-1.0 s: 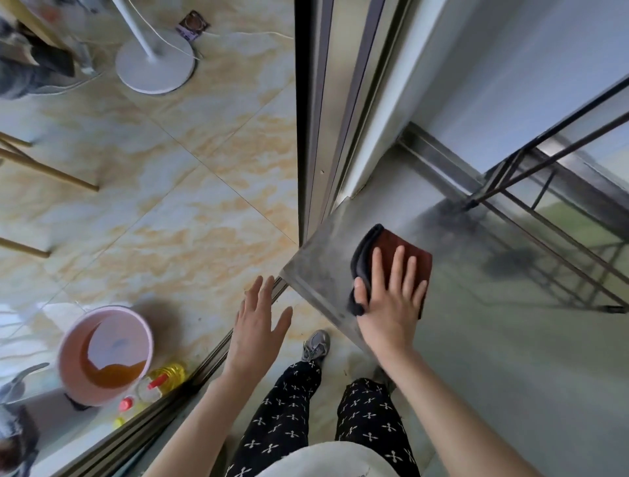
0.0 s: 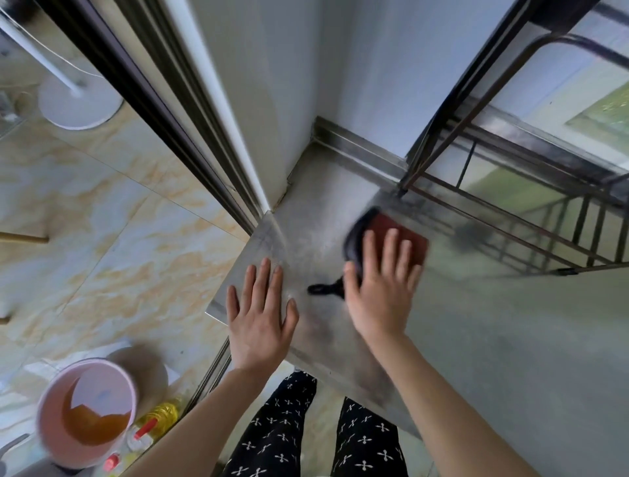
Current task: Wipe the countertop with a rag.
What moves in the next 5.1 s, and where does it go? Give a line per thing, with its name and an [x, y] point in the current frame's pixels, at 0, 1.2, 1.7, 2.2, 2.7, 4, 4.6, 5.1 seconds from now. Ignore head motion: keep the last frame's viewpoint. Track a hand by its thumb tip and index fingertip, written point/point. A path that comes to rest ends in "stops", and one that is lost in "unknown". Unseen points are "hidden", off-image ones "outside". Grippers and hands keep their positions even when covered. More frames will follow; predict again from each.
reddish-brown and black rag: [385, 251] [265, 260] [275, 305] [365, 381] outside hidden hidden hidden
left hand: [289, 298]/[276, 268] [288, 258]/[273, 232] [321, 310]/[284, 280] [386, 424]/[383, 406] outside unknown
right hand: [350, 264]/[370, 238] [368, 287]/[372, 260] [426, 377]/[435, 350] outside/[481, 450] outside unknown

